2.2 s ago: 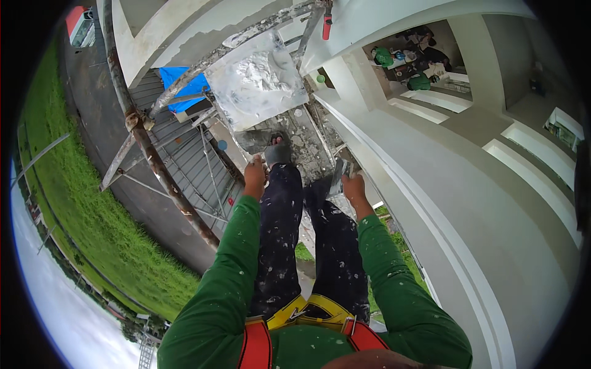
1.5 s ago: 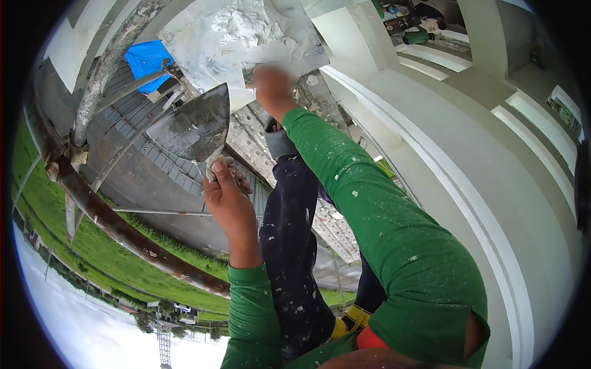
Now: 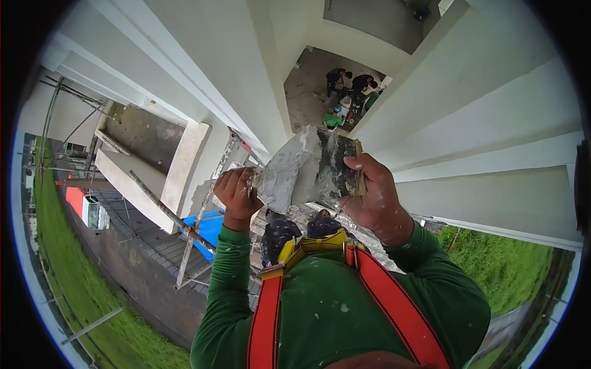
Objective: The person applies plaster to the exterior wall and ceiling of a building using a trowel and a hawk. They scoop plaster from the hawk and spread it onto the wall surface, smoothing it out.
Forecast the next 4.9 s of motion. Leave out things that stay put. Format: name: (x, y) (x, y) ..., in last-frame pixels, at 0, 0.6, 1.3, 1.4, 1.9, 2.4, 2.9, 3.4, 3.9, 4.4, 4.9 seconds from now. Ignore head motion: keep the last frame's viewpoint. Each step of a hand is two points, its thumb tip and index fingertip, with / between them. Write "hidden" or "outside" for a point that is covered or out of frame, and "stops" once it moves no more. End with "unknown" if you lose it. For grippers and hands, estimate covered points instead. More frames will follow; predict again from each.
wide putty knife with handle: (282, 177) (316, 149) (284, 144) (284, 147) (293, 149) (295, 155) (295, 153) (303, 154) (315, 161) (398, 152) (361, 155)
rectangular steel scraper with wooden grip: (334, 166) hidden hidden hidden hidden hidden hidden hidden (493, 107) (424, 199) (530, 221)
left hand: (259, 179)/(249, 166) (294, 156)/(290, 149) (284, 172)/(275, 159) (285, 176)/(274, 162) (282, 167)/(276, 163) (286, 170)/(279, 169) (281, 171)/(279, 170) (286, 170)/(284, 169) (295, 175)/(293, 174) (360, 186)/(360, 189) (326, 146)/(330, 134)

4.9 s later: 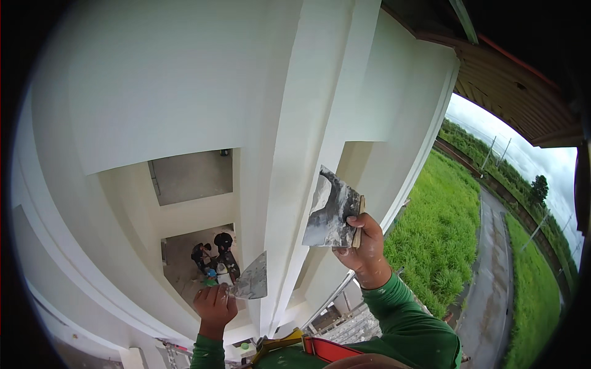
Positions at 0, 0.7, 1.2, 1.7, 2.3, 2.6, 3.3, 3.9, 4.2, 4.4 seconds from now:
wide putty knife with handle: (249, 283) (226, 317) (226, 315) (229, 311) (225, 313) (229, 311) (229, 310) (227, 315) (232, 314) (233, 315)
rectangular steel scraper with wooden grip: (332, 212) (340, 58) outside outside outside outside outside outside (333, 12) (320, 46)
left hand: (229, 295)/(225, 286) (222, 335)/(220, 334) (221, 331)/(218, 330) (225, 328)/(222, 327) (222, 330)/(221, 329) (223, 328)/(222, 329) (226, 328)/(222, 327) (224, 333)/(221, 333) (227, 331)/(224, 331) (228, 332)/(226, 332)
right hand: (352, 215)/(336, 197) outside outside outside outside outside outside outside (350, 25)/(332, 0) (340, 63)/(322, 32)

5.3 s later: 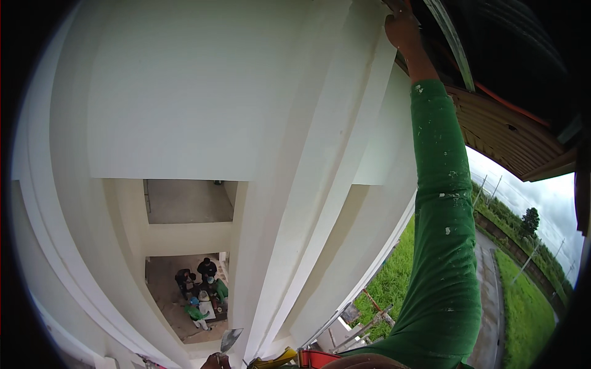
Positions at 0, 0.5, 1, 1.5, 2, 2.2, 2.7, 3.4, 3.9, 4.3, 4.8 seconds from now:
wide putty knife with handle: (229, 340) (218, 341) (223, 340) (228, 341) (220, 303) (249, 293) (254, 311) (207, 319) (194, 323) (203, 324) (208, 331)
rectangular steel scraper with wooden grip: (390, 6) (383, 7) (352, 53) (315, 155) (279, 252) (313, 258) (300, 305) hidden hidden hidden (352, 23)
left hand: (223, 357)/(219, 356) (213, 358)/(210, 357) (217, 355)/(214, 354) (221, 357)/(217, 358) (222, 325)/(220, 328) (244, 318)/(250, 323) (229, 320)/(226, 309) (206, 340)/(199, 336) (201, 345)/(195, 341) (204, 346)/(198, 343) (207, 352)/(199, 350)
right hand: (394, 17)/(389, 2) (386, 15)/(385, 11) (368, 68)/(354, 40) (332, 172)/(317, 139) (291, 263)/(283, 242) (309, 275)/(309, 267) (318, 305)/(298, 291) (385, 6)/(388, 4) (387, 5)/outside (376, 4)/outside (369, 33)/(358, 18)

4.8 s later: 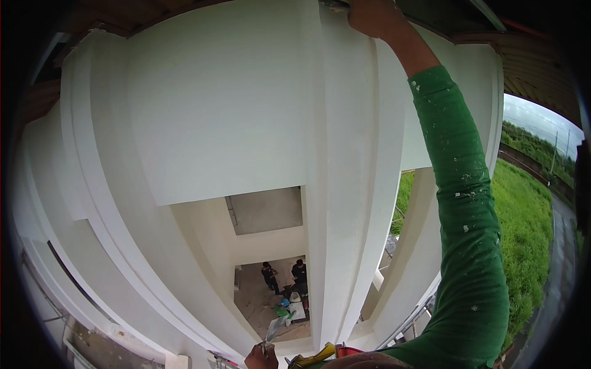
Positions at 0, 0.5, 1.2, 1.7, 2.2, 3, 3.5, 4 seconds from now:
wide putty knife with handle: (273, 329) (280, 335) (285, 340) (279, 333) (312, 297) (276, 310) (271, 325) (249, 336)
rectangular steel scraper with wooden grip: (335, 6) (334, 72) (334, 201) (336, 255) (349, 303) (362, 284) (363, 221) (342, 221)
left hand: (268, 348)/(262, 347) (276, 354)/(268, 352) (279, 356)/(274, 354) (274, 350)/(271, 349) (310, 319)/(312, 322) (278, 329)/(279, 335) (269, 345)/(272, 347) (252, 354)/(256, 358)
right hand: (356, 8)/outside (360, 80)/(338, 62) (350, 211)/(332, 191) (343, 268)/(334, 250) (348, 304)/(343, 298) (374, 286)/(367, 276) (353, 245)/(367, 222) (334, 240)/(355, 222)

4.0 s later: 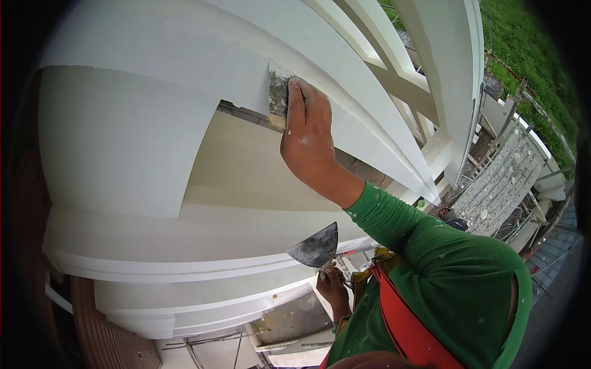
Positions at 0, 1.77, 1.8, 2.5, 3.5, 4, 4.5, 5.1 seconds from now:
wide putty knife with handle: (317, 250) (316, 249) (315, 250) (316, 250) (315, 250) (320, 242) (330, 236) (336, 231)
rectangular steel scraper with wooden grip: (281, 95) (209, 86) (209, 80) (182, 70) (130, 76) (83, 111) (85, 74) (92, 39)
left hand: (328, 267)/(335, 266) (327, 264)/(335, 269) (327, 264)/(335, 269) (328, 265)/(336, 270) (329, 264)/(337, 269) (331, 261)/(338, 264) (346, 250)/(350, 248) (346, 248)/(351, 248)
right hand: (294, 121)/(295, 85) (222, 104)/(234, 60) (221, 101)/(234, 57) (197, 92)/(206, 47) (132, 96)/(139, 50) (105, 120)/(88, 84) unknown

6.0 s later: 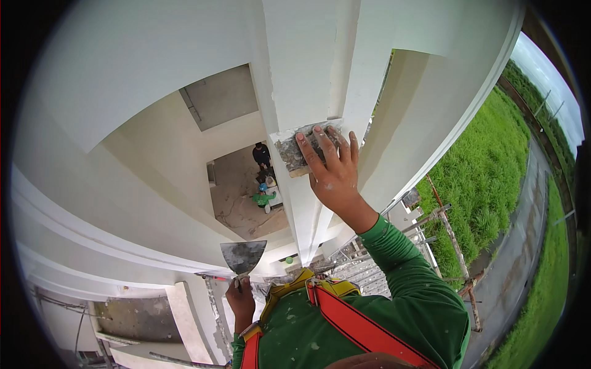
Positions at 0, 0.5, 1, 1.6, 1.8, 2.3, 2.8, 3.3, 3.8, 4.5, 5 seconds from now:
wide putty knife with handle: (242, 259) (260, 234) (284, 254) (260, 308) (271, 318) (272, 332) (279, 328) (271, 301) (254, 315) (239, 330) (236, 340)
rectangular steel scraper with wooden grip: (305, 148) (312, 193) (315, 248) (315, 236) (308, 242) (301, 276) (310, 283) (307, 293) (298, 296) (260, 298) (237, 316)
left hand: (245, 279)/(247, 282) (258, 261)/(267, 264) (261, 266)/(256, 259) (268, 320)/(271, 325) (280, 328)/(286, 333) (280, 338)/(290, 341) (284, 330)/(290, 332) (278, 303)/(283, 299) (259, 311)/(262, 309) (247, 335)/(250, 335) (233, 344)/(228, 345)
right hand: (321, 163)/(300, 137) (324, 207)/(318, 196) (325, 245)/(313, 241) (325, 245)/(325, 231) (318, 242)/(317, 238) (305, 268)/(303, 269) (311, 276)/(310, 276) (307, 289)/(308, 288) (301, 291)/(301, 292) (263, 294)/(262, 294) (241, 312)/(239, 309)

